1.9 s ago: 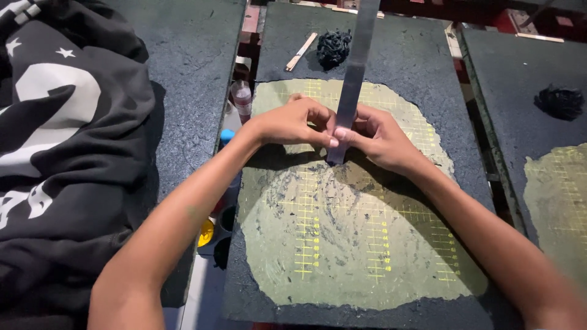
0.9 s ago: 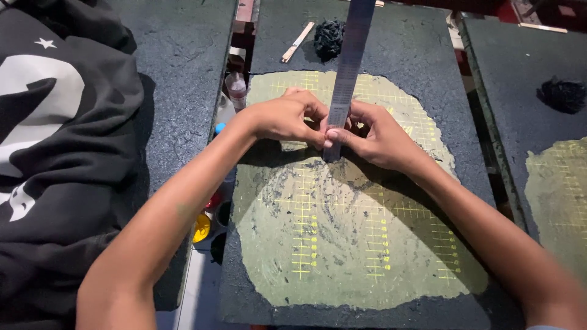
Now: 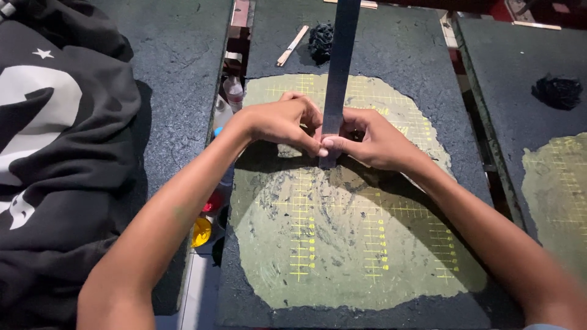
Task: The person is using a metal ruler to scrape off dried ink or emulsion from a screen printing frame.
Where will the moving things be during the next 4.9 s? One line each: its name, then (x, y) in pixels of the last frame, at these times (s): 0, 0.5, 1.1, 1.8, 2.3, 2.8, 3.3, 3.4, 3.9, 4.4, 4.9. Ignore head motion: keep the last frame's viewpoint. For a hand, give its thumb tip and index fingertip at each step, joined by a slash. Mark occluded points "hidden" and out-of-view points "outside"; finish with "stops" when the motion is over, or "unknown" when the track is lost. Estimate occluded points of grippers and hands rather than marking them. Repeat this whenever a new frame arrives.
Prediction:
long metal ruler: (338, 73) (352, 67) (345, 69) (341, 67) (348, 66) (346, 66) (345, 67) (348, 69) (346, 70) (343, 71) (385, 50)
left hand: (322, 152)/(314, 151) (328, 139)/(324, 140) (328, 154)/(320, 151) (322, 155)/(315, 153) (326, 145)/(319, 146) (325, 155)/(319, 152) (325, 156)/(314, 151) (326, 158)/(317, 152) (326, 160)/(318, 157) (325, 167)/(317, 158) (331, 133)/(328, 132)
right hand: (320, 143)/(319, 136) (324, 129)/(324, 125) (321, 143)/(322, 142) (323, 140)/(318, 133) (322, 131)/(320, 131) (318, 144)/(320, 145) (318, 142)/(322, 143) (319, 145)/(325, 147) (323, 146)/(317, 143) (324, 153)/(318, 151) (342, 118)/(342, 126)

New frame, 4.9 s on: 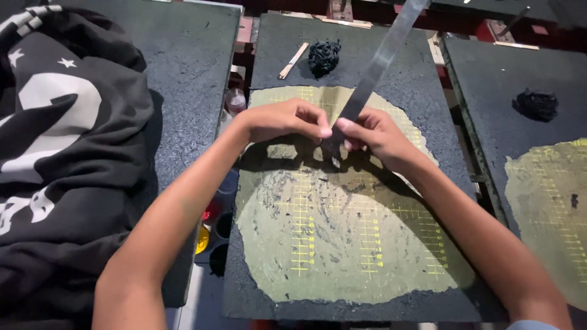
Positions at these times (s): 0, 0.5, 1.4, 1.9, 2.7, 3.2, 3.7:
long metal ruler: (378, 66) (458, 65) (498, 120) (494, 122) (482, 120) (485, 116) (488, 111)
left hand: (330, 138)/(327, 138) (323, 159)/(328, 145) (334, 185)/(327, 174) (330, 171)/(320, 170) (320, 174)/(314, 167) (312, 102)/(310, 96) (334, 49)/(316, 56)
right hand: (339, 125)/(340, 133) (377, 104)/(374, 95) (415, 138)/(407, 140) (419, 139)/(410, 139) (415, 143)/(407, 143) (411, 148)/(401, 150) (405, 152)/(392, 154)

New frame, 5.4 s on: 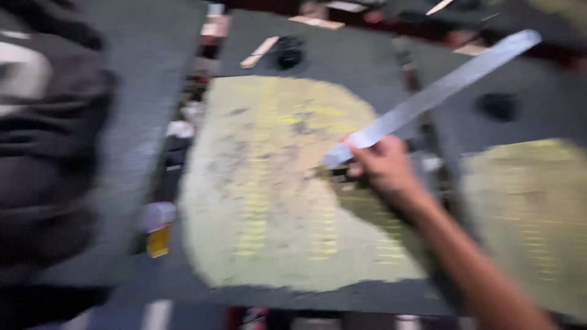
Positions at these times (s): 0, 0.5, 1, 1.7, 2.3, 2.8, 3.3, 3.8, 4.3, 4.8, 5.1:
long metal ruler: (433, 94) (383, 122) (430, 103) (452, 100) (426, 81) (427, 81) (425, 72) (422, 63) (427, 68) (427, 81) (429, 76)
right hand: (351, 144)/(347, 145) (347, 138)/(340, 138) (355, 134)/(351, 129) (322, 101)/(328, 99) (319, 105)/(320, 104) (317, 104)/(322, 104) (315, 103)/(320, 104) stops

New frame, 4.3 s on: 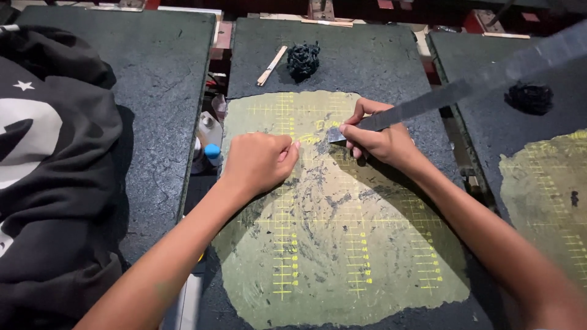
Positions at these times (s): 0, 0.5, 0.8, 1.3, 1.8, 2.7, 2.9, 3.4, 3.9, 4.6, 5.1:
long metal ruler: (468, 86) (468, 100) (471, 95) (476, 95) (476, 97) (474, 92) (479, 88) (478, 87) (471, 118) (485, 120) (420, 32)
right hand: (341, 131)/(344, 129) (340, 133)/(343, 131) (342, 131)/(344, 129) (341, 130)/(344, 129) (340, 128)/(344, 126) (339, 125)/(342, 122) (338, 129)/(341, 127) (340, 132)/(342, 129) (344, 120)/(347, 119) (347, 113)/(354, 106) (334, 103)/(343, 103)

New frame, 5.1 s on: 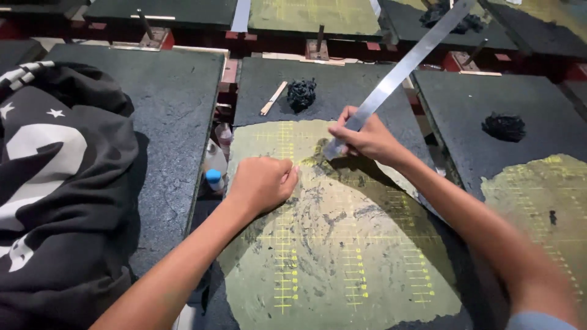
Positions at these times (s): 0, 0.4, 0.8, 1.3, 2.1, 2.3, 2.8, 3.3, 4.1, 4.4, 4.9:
long metal ruler: (400, 72) (375, 86) (382, 86) (387, 71) (399, 83) (397, 68) (395, 64) (389, 68) (403, 91) (443, 112) (481, 109)
left hand: (295, 173)/(278, 182) (293, 172)/(278, 182) (294, 171)/(280, 182) (295, 174)/(282, 180) (296, 172)/(279, 182) (297, 171)/(280, 182) (297, 171)/(282, 182) (298, 170)/(282, 180) (319, 186)/(320, 145) (323, 186)/(330, 162) (322, 190)/(322, 170)
right hand: (329, 131)/(337, 131) (322, 140)/(332, 134) (318, 145)/(329, 138) (317, 150)/(328, 144) (323, 137)/(336, 133) (320, 148)/(330, 142) (320, 150)/(329, 144) (315, 155)/(325, 147) (336, 119)/(341, 120) (378, 90)/(368, 109) (405, 91)/(388, 108)

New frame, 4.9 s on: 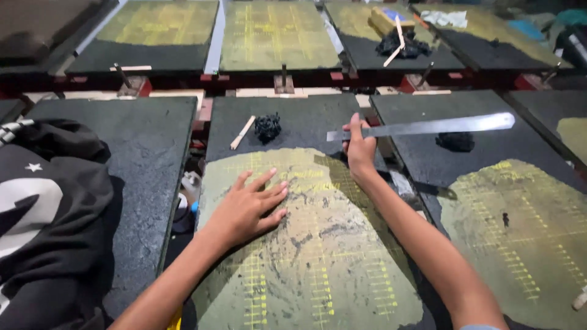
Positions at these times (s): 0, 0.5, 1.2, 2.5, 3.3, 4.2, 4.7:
long metal ruler: (422, 127) (400, 136) (394, 134) (396, 131) (394, 121) (389, 119) (387, 118)
left hand: (285, 214)/(286, 195) (280, 210)/(280, 202) (279, 213)/(275, 173) (281, 216)/(282, 198) (283, 213)/(272, 203) (279, 207)/(279, 194) (266, 216)/(270, 210)
right hand: (355, 116)/(344, 132) (370, 113)/(346, 126) (357, 113)/(339, 129) (349, 115)/(335, 132) (336, 116)/(328, 133) (331, 119)/(323, 136) (332, 119)/(324, 137)

